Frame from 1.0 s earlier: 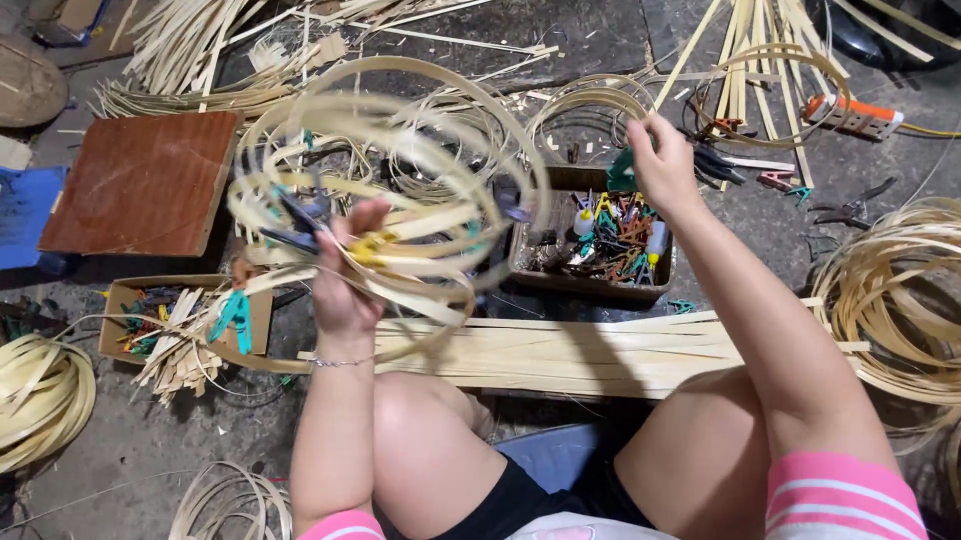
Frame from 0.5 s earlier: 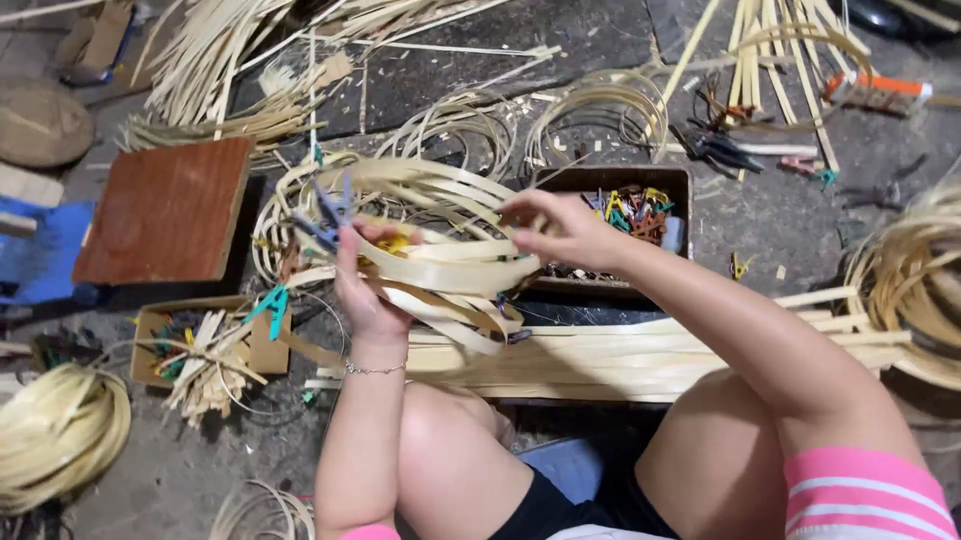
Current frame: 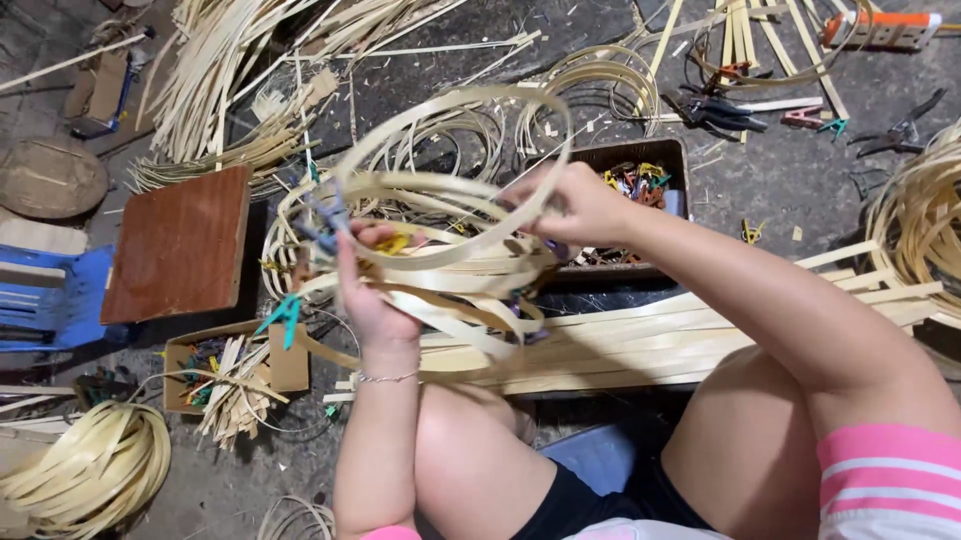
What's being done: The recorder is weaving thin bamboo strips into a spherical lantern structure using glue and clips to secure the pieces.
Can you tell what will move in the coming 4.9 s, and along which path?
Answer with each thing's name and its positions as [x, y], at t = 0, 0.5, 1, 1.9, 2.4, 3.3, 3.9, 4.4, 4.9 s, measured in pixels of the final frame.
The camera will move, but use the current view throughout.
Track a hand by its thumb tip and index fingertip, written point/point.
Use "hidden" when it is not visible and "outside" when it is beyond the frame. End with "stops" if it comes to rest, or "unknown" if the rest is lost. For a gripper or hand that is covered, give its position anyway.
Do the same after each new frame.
bundle of bamboo strip hoops: [443, 233] [421, 237] [438, 195] [418, 234] [422, 217] [421, 224] [412, 242] [416, 258] [397, 273]
green clip: hidden hidden [508, 167] [613, 155] hidden hidden hidden hidden hidden
purple clip: [524, 315] hidden hidden [502, 250] [513, 250] [529, 243] hidden hidden [544, 270]
yellow clip: [390, 245] [337, 238] [373, 242] [315, 249] [320, 250] [315, 248] [323, 242] [341, 243] [420, 243]
dark blue clip: [317, 235] [275, 260] [299, 252] [267, 278] [268, 281] [267, 279] [269, 276] [274, 272] [281, 263]
left hand: [337, 239]/[357, 238] [294, 250]/[316, 243] [324, 242]/[343, 240] [285, 262]/[301, 255] [288, 263]/[304, 254] [290, 267]/[306, 258] [287, 259]/[308, 249] [295, 259]/[317, 255] [305, 245]/[326, 228]
right hand: [517, 225]/[510, 196] [625, 68]/[610, 118] [512, 219]/[511, 176] [630, 88]/[628, 126] [520, 212]/[540, 258] [525, 263]/[515, 246] [518, 276]/[507, 254] [540, 268]/[520, 260] [559, 290]/[558, 276]

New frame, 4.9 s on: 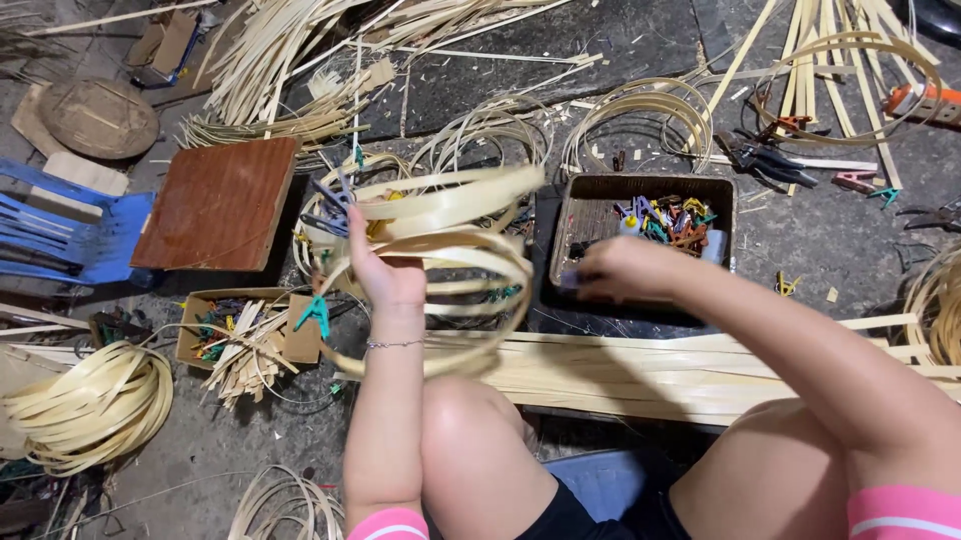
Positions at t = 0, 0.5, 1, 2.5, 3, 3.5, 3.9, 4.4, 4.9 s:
bundle of bamboo strip hoops: [432, 255] [445, 205] [462, 219] [419, 221] [436, 195] [437, 210] [475, 200] [427, 194] [437, 193]
yellow clip: [461, 229] [539, 242] [562, 232] [563, 230] [559, 228] [550, 240] [543, 249] [569, 230] [590, 214]
dark blue clip: [324, 225] [510, 182] [558, 145] [569, 141] [580, 166] [572, 162] [592, 178] [573, 167] [632, 192]
left hand: [352, 212]/[373, 199] [504, 226]/[502, 211] [563, 268]/[568, 250] [549, 267]/[554, 251] [536, 249]/[546, 245] [536, 260]/[537, 246] [528, 269]/[540, 262] [521, 262]/[516, 244] [520, 266]/[519, 274]
right hand: [583, 300]/[583, 288] [546, 262]/[529, 238] [562, 245]/[552, 216] [571, 246]/[561, 237] [573, 242]/[566, 235] [559, 251]/[555, 247] [563, 260]/[558, 263] [584, 180]/[575, 176] [614, 186]/[630, 211]

